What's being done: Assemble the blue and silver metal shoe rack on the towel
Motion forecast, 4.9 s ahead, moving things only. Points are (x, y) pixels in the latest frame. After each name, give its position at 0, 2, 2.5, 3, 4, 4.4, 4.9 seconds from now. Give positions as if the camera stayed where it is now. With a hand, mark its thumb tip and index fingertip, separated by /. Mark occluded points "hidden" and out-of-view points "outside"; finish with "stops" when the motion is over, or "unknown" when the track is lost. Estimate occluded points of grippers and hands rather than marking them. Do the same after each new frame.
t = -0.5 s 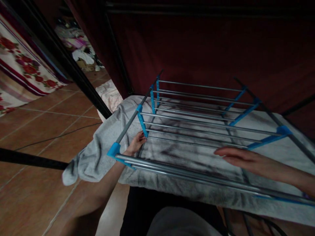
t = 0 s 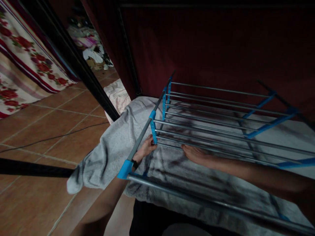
blue and silver metal shoe rack: (217, 143) (201, 140) (206, 138) (207, 141) (218, 146) (215, 150) (211, 151)
left hand: (156, 146)/(159, 142) (162, 143)/(158, 140) (161, 143)/(158, 140) (164, 144)/(160, 141) (138, 182)/(138, 178) (142, 188)/(139, 175) (138, 186)/(139, 176)
right hand: (185, 154)/(180, 151) outside (283, 181)/(270, 171) (282, 184)/(266, 172) outside (195, 218)/(181, 205) (177, 197)/(170, 184)

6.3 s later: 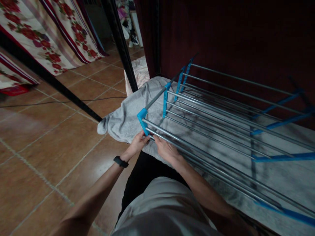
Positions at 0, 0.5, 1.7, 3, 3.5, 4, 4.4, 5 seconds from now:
right hand: (160, 142)/(153, 136) (155, 140)/(152, 135) (154, 138)/(150, 136) (151, 137)/(150, 140) (153, 138)/(152, 138) (152, 139)/(152, 139) (152, 140)/(150, 142) (166, 147)/(167, 145)

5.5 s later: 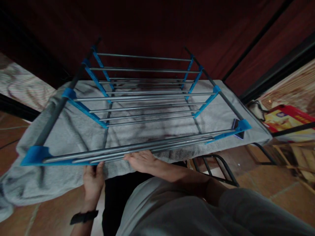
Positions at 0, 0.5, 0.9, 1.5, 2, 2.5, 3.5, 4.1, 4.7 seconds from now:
blue and silver metal shoe rack: (152, 108) (154, 110) (154, 111) (153, 110) (155, 108) (156, 109) (155, 110) (155, 107) (164, 109)
left hand: (103, 162)/(101, 163) (101, 163)/(102, 161) (101, 164)/(102, 163) (102, 163)/(101, 160) (100, 175)/(88, 170) (149, 162)/(155, 154) (159, 153)/(166, 146) (157, 151)/(167, 145) (160, 148)/(166, 143)
right hand: (129, 159)/(126, 161) (126, 160)/(128, 159) (125, 160)/(128, 159) (131, 162)/(124, 154) (155, 160)/(147, 152) (155, 159)/(149, 154) (164, 159)/(158, 155) (171, 157)/(164, 149) (186, 151)/(180, 143)

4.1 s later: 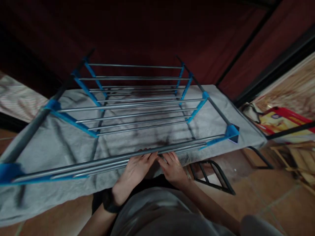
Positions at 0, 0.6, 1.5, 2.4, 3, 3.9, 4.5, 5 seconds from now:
blue and silver metal shoe rack: (145, 115) (153, 116) (155, 118) (155, 117) (156, 116) (159, 116) stops
left hand: (147, 160)/(157, 153) (150, 157)/(157, 152) (158, 155)/(163, 149) (169, 152)/(174, 147) (170, 157)/(178, 150) (186, 147)/(189, 140) (185, 146)/(191, 138) (183, 146)/(190, 138)
right hand: (162, 166)/(155, 158) (177, 159)/(170, 151) (195, 154)/(189, 148) (200, 153)/(194, 150) (238, 145)/(240, 139) (241, 132)/(226, 128) (239, 131)/(224, 129) (240, 132)/(224, 131)

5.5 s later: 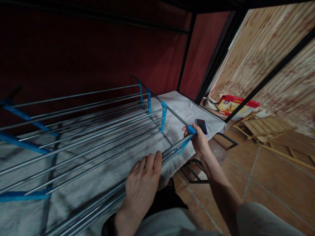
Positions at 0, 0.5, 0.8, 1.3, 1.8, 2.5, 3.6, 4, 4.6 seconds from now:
blue and silver metal shoe rack: (119, 144) (118, 145) (118, 145) (118, 144) (117, 144) (117, 144) (99, 152) (105, 149) (109, 145)
left hand: (154, 165)/(159, 153) (152, 166)/(158, 155) (151, 167)/(158, 155) (151, 166)/(158, 154) (151, 167)/(158, 155) (151, 167)/(157, 156) (147, 174)/(148, 175) (148, 174)/(148, 174) (147, 171)/(147, 173)

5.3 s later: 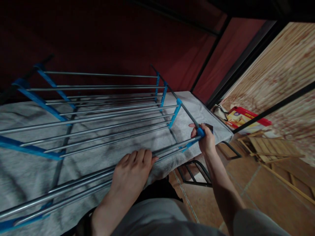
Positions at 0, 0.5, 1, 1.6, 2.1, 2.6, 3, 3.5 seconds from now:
blue and silver metal shoe rack: (125, 126) (125, 125) (124, 126) (125, 125) (120, 117) (128, 117) (129, 116) (127, 119)
left hand: (153, 158)/(148, 159) (153, 157)/(147, 162) (152, 158)/(147, 162) (150, 162)/(149, 150) (186, 115)/(194, 115) (193, 121)/(190, 121) stops
right hand: (202, 123)/(192, 128) (203, 125)/(194, 129) (202, 126)/(192, 127) (213, 123)/(195, 119) (216, 123)/(196, 121) (212, 120)/(197, 120) (209, 118)/(197, 120) (214, 118)/(197, 119)

